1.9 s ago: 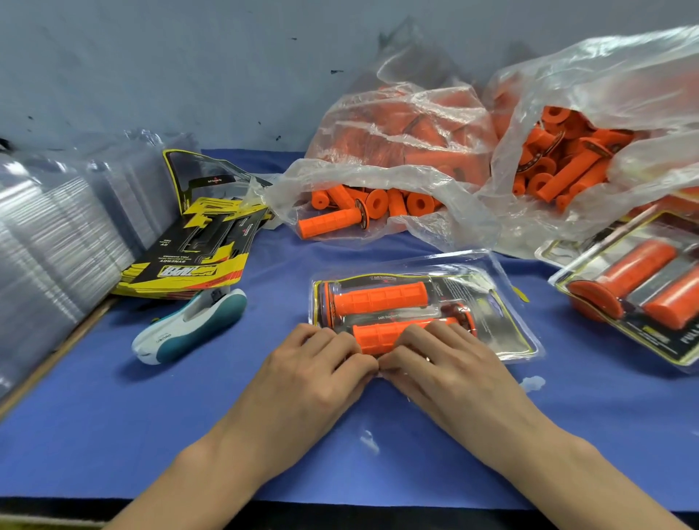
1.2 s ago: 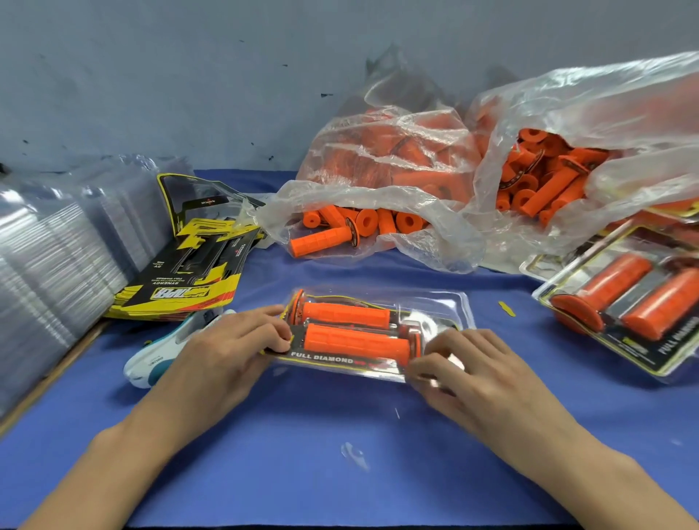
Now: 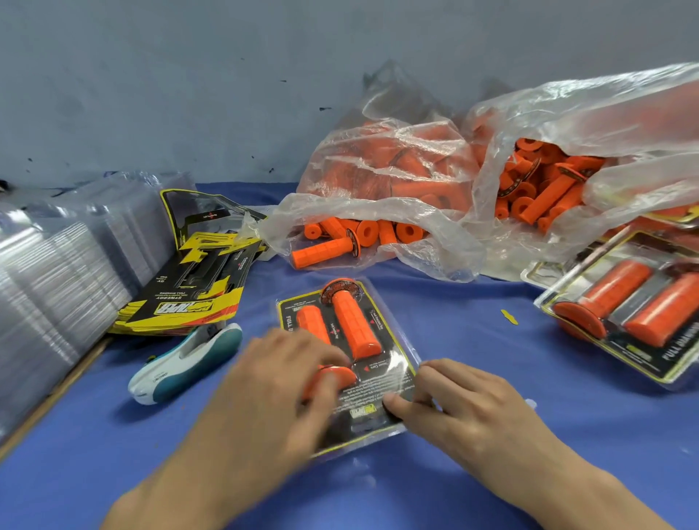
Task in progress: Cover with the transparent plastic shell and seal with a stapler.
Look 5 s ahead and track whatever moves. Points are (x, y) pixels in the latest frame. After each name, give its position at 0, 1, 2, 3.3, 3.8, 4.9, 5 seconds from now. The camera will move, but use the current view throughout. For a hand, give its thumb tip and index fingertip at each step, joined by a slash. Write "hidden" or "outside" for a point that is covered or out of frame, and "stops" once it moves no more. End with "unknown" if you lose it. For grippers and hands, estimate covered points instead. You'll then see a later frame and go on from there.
blister pack of orange grips: (349, 363) (344, 347) (343, 329) (342, 330) (341, 329) (348, 324) (347, 324)
left hand: (336, 382)/(346, 370) (263, 377)/(266, 388) (361, 372)/(357, 373) (379, 373)/(381, 377) (374, 372)/(389, 371) (364, 372)/(388, 370) (367, 373)/(388, 369)
right hand: (408, 395)/(398, 394) (413, 336)/(415, 340) (415, 371)/(428, 374) (415, 334)/(419, 356) (424, 337)/(437, 363) (452, 327)/(454, 351) (440, 346)/(440, 349)

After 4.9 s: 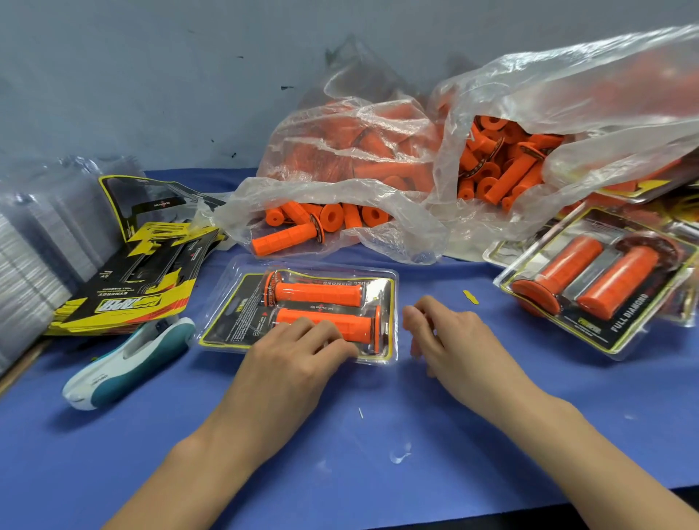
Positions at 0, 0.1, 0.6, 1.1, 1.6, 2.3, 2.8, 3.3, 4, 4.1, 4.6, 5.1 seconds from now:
blister pack of orange grips: (304, 313) (303, 312) (310, 308) (312, 306) (310, 311) (308, 309) (314, 310) (316, 310) (316, 306) stops
teal and white stapler: (129, 364) (129, 364) (129, 364) (129, 364) (148, 359) (296, 392) (313, 383) (312, 391) (312, 386) (305, 388) (154, 352) (110, 372)
left hand: (322, 360)/(346, 357) (325, 361)/(346, 356) (309, 341)/(311, 343) (295, 342)/(286, 327) (182, 371)/(139, 355) (323, 343)/(341, 381) (342, 329)/(358, 372) (337, 336)/(350, 373) (338, 326)/(358, 368) (335, 331)/(350, 381) (180, 362)/(128, 350) (309, 366)/(327, 345)
right hand: (409, 310)/(413, 333) (395, 330)/(397, 333) (392, 351)/(396, 348) (360, 342)/(369, 341) (359, 351)/(369, 350) (351, 351)/(365, 350) (356, 351)/(362, 347) (348, 357)/(359, 346) (346, 354)/(331, 316) (351, 357)/(337, 311) (369, 339)/(359, 338) (374, 335)/(374, 342)

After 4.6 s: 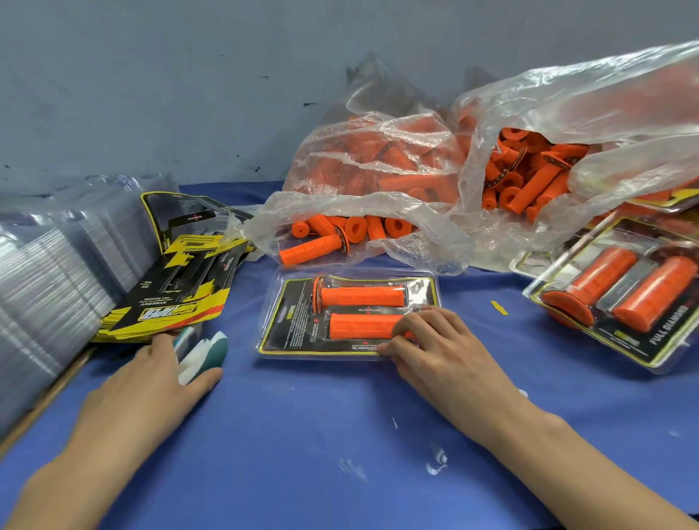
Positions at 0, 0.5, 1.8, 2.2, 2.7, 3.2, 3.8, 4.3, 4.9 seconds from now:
blister pack of orange grips: (352, 315) (352, 314) (369, 345) (359, 333) (373, 327) (366, 324) (368, 318) stops
teal and white stapler: (197, 360) (162, 378) stops
left hand: (217, 369)/(169, 357) (341, 375)/(359, 355) (303, 379)/(309, 369) (350, 382)/(345, 384) (354, 370)/(358, 374) (353, 372)/(370, 368) (308, 336)/(314, 334) (297, 336)/(292, 335) (289, 327)/(288, 327)
right hand: (400, 349)/(390, 348) (405, 345)/(405, 352) (419, 341)/(411, 344) (407, 349)/(385, 345) (431, 367)/(424, 372) (407, 381)/(407, 387) (437, 370)/(437, 366) (415, 359)/(420, 360) (418, 357)/(419, 359)

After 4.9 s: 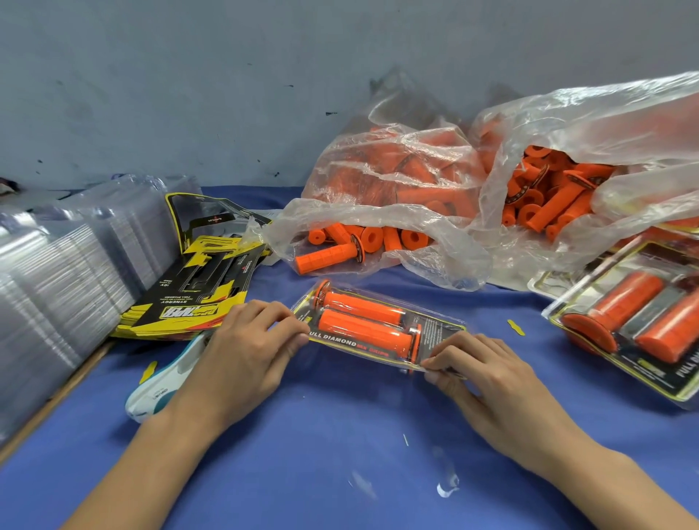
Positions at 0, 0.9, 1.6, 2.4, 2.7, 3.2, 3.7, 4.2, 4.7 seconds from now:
teal and white stapler: (165, 384) (165, 384) (211, 358) (301, 401) (329, 382) (320, 443) (374, 436) (394, 427) (393, 430)
left hand: (304, 335)/(302, 335) (367, 363)/(357, 371) (236, 345)/(205, 342) (339, 363)/(339, 380) (353, 345)/(359, 357) (351, 371)/(344, 454) (390, 360)/(398, 441) (408, 343)/(421, 387) (410, 360)/(418, 428)
right hand: (432, 374)/(433, 376) (413, 386)/(412, 385) (415, 385)/(414, 385) (409, 387)/(407, 388) (409, 389)/(409, 385) (417, 385)/(431, 393) (408, 388)/(419, 385) (401, 400)/(429, 394) (405, 403)/(406, 358)

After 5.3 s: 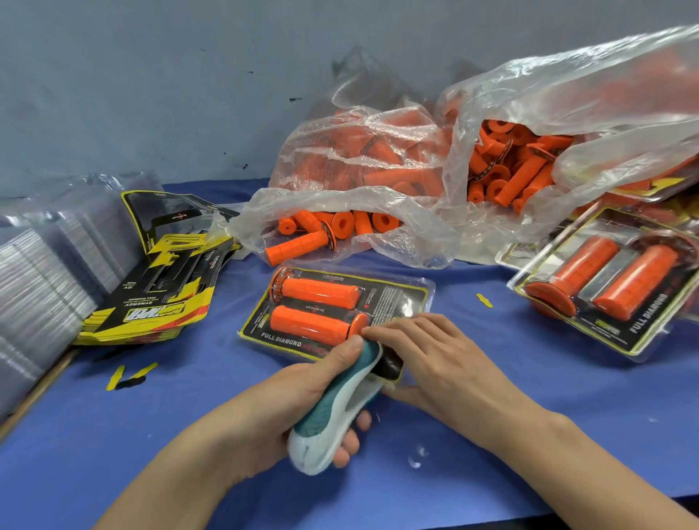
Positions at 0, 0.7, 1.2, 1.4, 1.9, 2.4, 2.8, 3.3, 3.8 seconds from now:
blister pack of orange grips: (337, 320) (345, 315) (382, 315) (393, 319) (392, 328) (386, 332) (388, 333) (390, 336) (384, 337)
teal and white stapler: (335, 408) (143, 376) stops
left hand: (368, 339)/(379, 402) (255, 349)/(241, 313) (334, 351)/(345, 347) (334, 364)/(339, 360) (287, 317)/(299, 333) (285, 325)/(284, 347) (289, 329)/(286, 353) (293, 330)/(288, 344) (288, 329)/(276, 353)
right hand: (376, 377)/(370, 332) (423, 356)/(414, 350) (380, 359)/(372, 345) (385, 353)/(388, 363) (390, 361)/(393, 372) (391, 372)/(389, 380) (398, 368)/(394, 373) (391, 366)/(393, 377) (396, 375)/(387, 381)

